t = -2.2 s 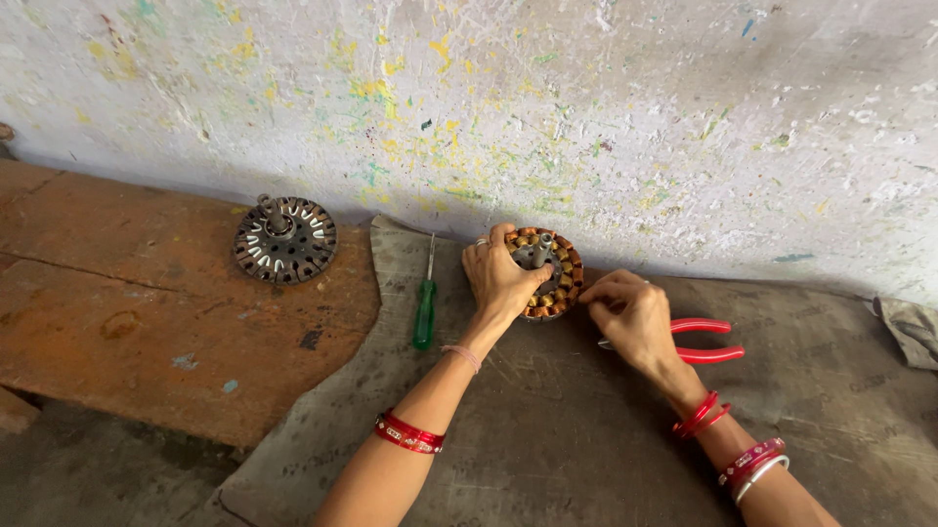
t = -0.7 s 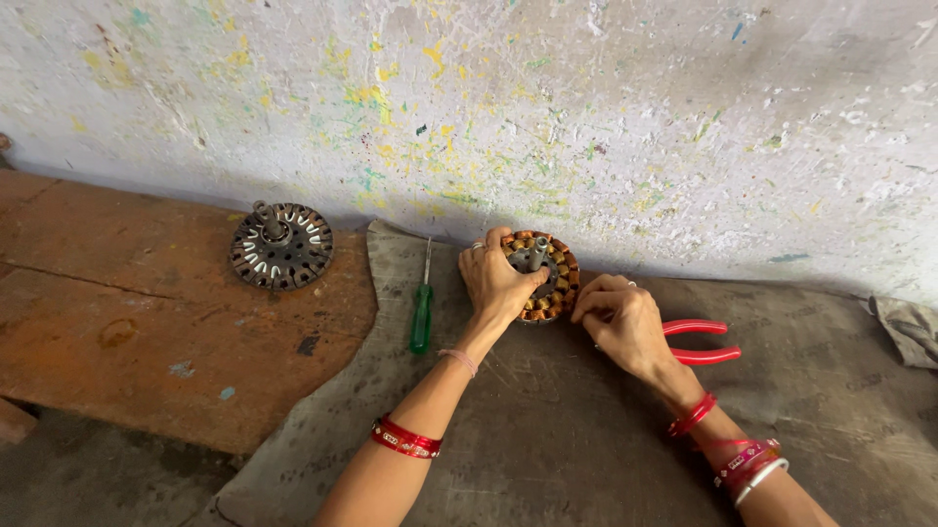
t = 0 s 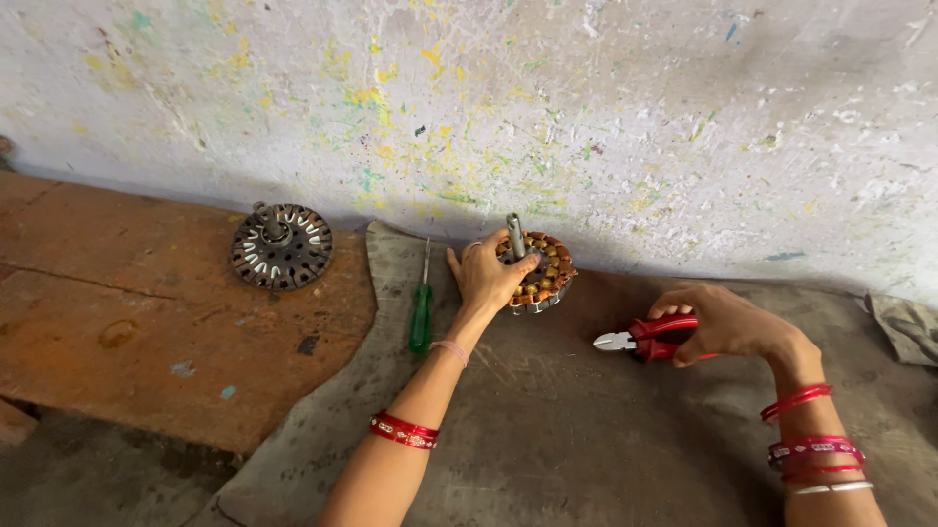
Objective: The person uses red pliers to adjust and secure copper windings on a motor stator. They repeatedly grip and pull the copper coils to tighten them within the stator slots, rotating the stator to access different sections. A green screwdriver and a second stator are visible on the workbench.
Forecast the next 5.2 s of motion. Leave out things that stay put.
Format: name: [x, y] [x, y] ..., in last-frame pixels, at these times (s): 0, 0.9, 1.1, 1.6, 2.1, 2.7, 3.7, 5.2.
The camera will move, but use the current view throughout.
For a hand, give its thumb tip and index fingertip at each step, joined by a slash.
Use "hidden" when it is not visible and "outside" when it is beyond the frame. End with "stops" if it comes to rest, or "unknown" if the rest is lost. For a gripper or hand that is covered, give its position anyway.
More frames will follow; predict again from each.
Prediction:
copper-wound motor stator: [531, 272] [531, 276] [517, 269] [514, 267] [514, 267] [523, 264] [516, 253] [507, 238]
red-handled pliers: [655, 338] [642, 292] [629, 292] [612, 301] [608, 303] [615, 306] [599, 316] [607, 291]
left hand: [541, 259]/[509, 238] [542, 269]/[503, 235] [524, 263]/[485, 229] [525, 260]/[484, 226] [525, 263]/[485, 223] [542, 266]/[503, 213] [539, 266]/[506, 195] [515, 231]/[465, 192]
right hand: [677, 361]/[651, 312] [639, 311]/[661, 313] [626, 307]/[648, 308] [613, 313]/[633, 309] [614, 317]/[634, 315] [614, 319]/[636, 314] [590, 330]/[623, 340] [623, 311]/[608, 286]

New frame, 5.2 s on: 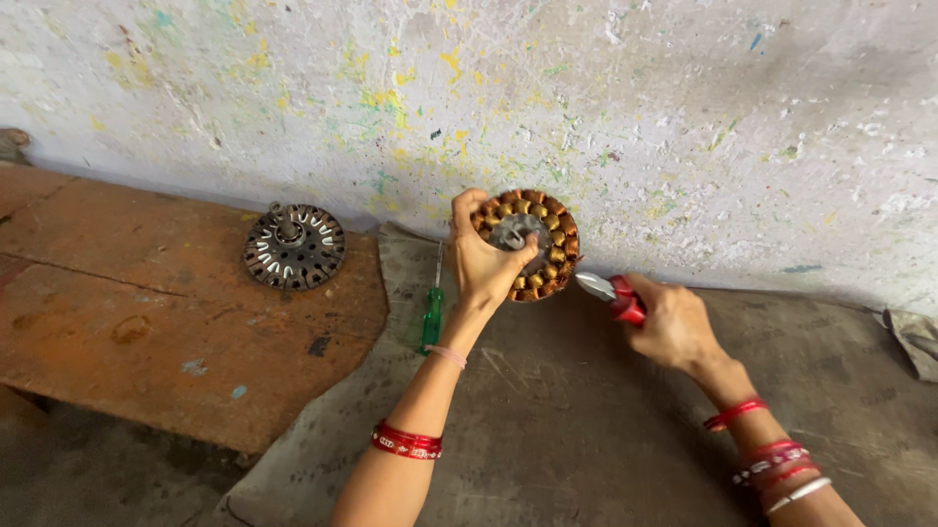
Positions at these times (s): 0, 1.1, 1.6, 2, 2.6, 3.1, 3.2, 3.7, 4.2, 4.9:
copper-wound motor stator: [525, 244] [552, 292] [551, 293] [550, 294] [552, 289] [554, 289] [553, 289] [554, 290] [554, 290] [541, 278]
red-handled pliers: [624, 300] [687, 353] stops
left hand: [533, 237]/[483, 196] [561, 287]/[523, 238] [561, 291]/[524, 240] [560, 291]/[524, 240] [559, 288]/[521, 244] [560, 286]/[524, 247] [562, 287]/[525, 243] [562, 285]/[524, 247] [564, 287]/[525, 246] [550, 271]/[499, 242]
right hand: [640, 320]/[625, 295] [596, 327]/[590, 306] [598, 326]/[588, 309] [601, 331]/[591, 312] [603, 310]/[600, 299] [592, 307]/[602, 303] [592, 305]/[601, 304] [605, 292]/[608, 296] [596, 297]/[604, 299] [590, 304]/[597, 290]

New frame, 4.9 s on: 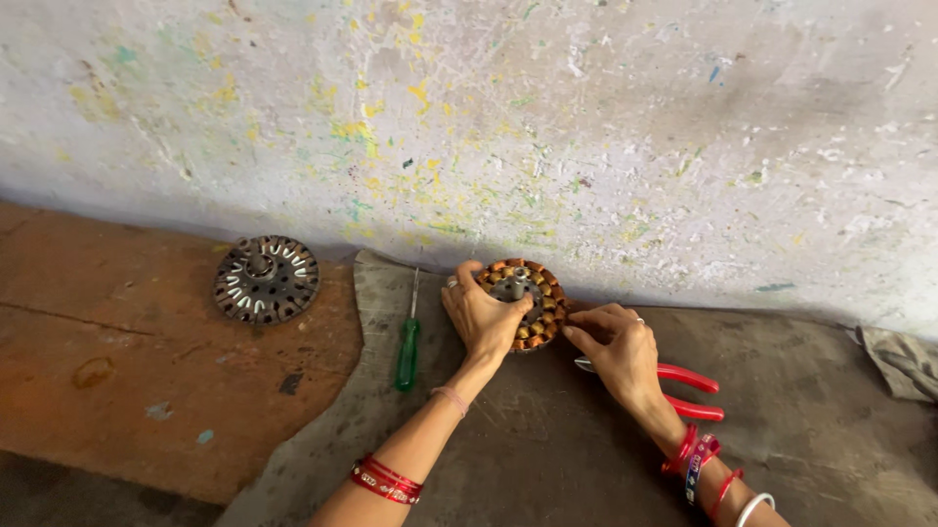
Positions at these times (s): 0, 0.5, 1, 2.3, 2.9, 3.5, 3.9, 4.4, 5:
right hand: [570, 331]/[576, 315] [573, 332]/[573, 312] [586, 333]/[578, 315] [586, 344]/[567, 335] [578, 346]/[559, 336] [581, 342]/[566, 325] [581, 346]/[565, 340] [589, 340]/[571, 318] [583, 343]/[571, 331]

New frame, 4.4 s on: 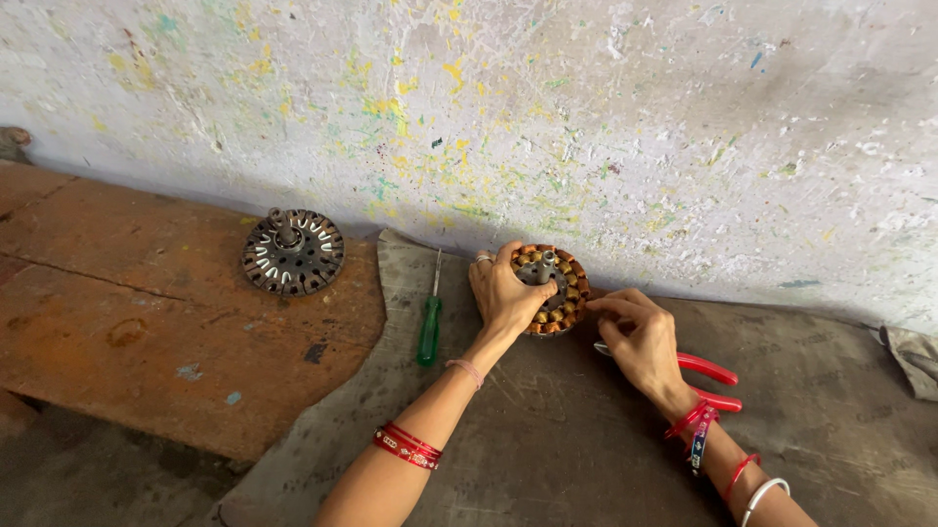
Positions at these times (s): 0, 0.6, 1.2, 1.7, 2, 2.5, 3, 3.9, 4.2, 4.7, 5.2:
left hand: [554, 287]/[516, 244] [555, 290]/[518, 246] [553, 289]/[516, 245] [554, 289]/[517, 245] [553, 288]/[516, 246] [554, 288]/[518, 245] [554, 289]/[517, 246] [551, 289]/[522, 249] [562, 290]/[517, 239] [555, 343]/[534, 249] [563, 344]/[547, 254]
right hand: [609, 325]/[592, 302] [604, 328]/[591, 316] [601, 323]/[592, 310] [586, 329]/[581, 320] [590, 321]/[593, 307] [584, 341]/[578, 331] [602, 333]/[584, 327] [597, 313]/[598, 288] [595, 325]/[588, 312] [570, 339]/[577, 318] [582, 323]/[580, 311]

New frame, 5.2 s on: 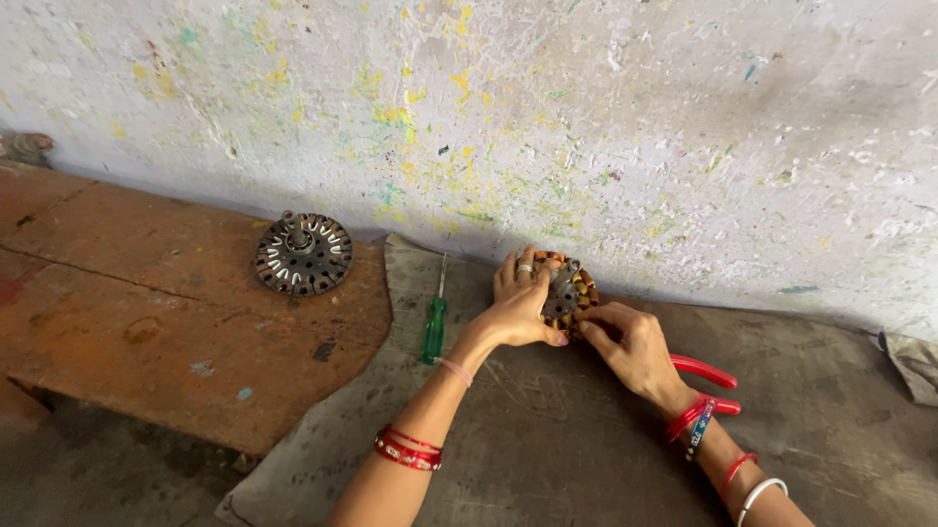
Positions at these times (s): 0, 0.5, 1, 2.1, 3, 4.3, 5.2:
red-handled pliers: [677, 372] [677, 372] [677, 372] [677, 372] [677, 372] [678, 332] [651, 340]
left hand: [566, 346]/[552, 257] [559, 332]/[559, 255] [561, 340]/[555, 258] [559, 337]/[556, 257] [559, 338]/[558, 261] [566, 295]/[528, 247] [566, 292]/[522, 250]
right hand: [586, 325]/[583, 313] [578, 331]/[585, 313] [577, 340]/[583, 319] [577, 333]/[586, 318] [581, 334]/[589, 317] [664, 349]/[671, 337] [638, 355]/[667, 361]

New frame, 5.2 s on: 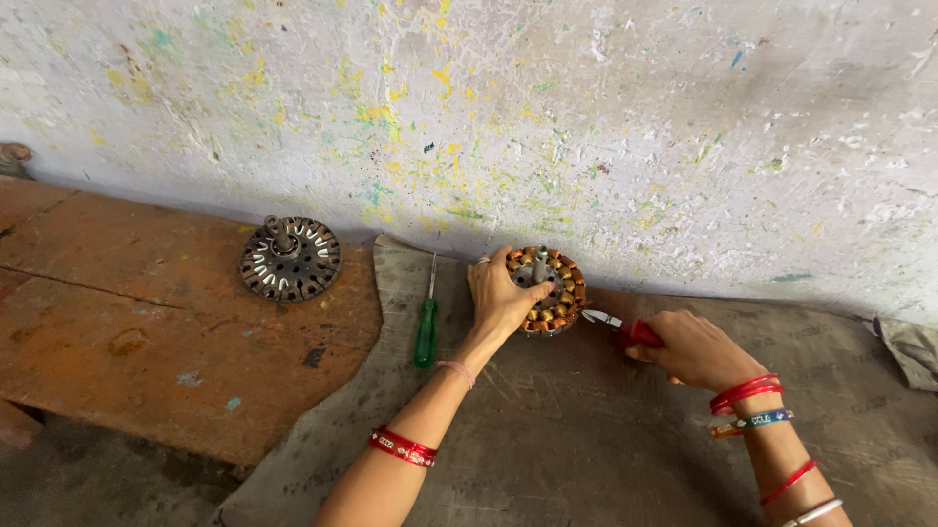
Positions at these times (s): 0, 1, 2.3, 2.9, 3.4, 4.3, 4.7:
copper-wound motor stator: [542, 291] [544, 293] [546, 293] [549, 292] [547, 291] [528, 259] [528, 261]
red-handled pliers: [639, 334] [637, 338] [637, 338] [637, 338] [637, 340] [611, 316] [613, 315]
left hand: [554, 288]/[509, 248] [558, 295]/[509, 248] [560, 298]/[519, 245] [563, 298]/[522, 243] [558, 293]/[521, 240] [531, 260]/[500, 213] [531, 260]/[502, 214]
right hand: [627, 349]/[657, 354] [634, 355]/[655, 348] [631, 355]/[650, 347] [628, 358]/[647, 349] [651, 362]/[648, 344] [609, 329]/[612, 308] [611, 324]/[614, 308]

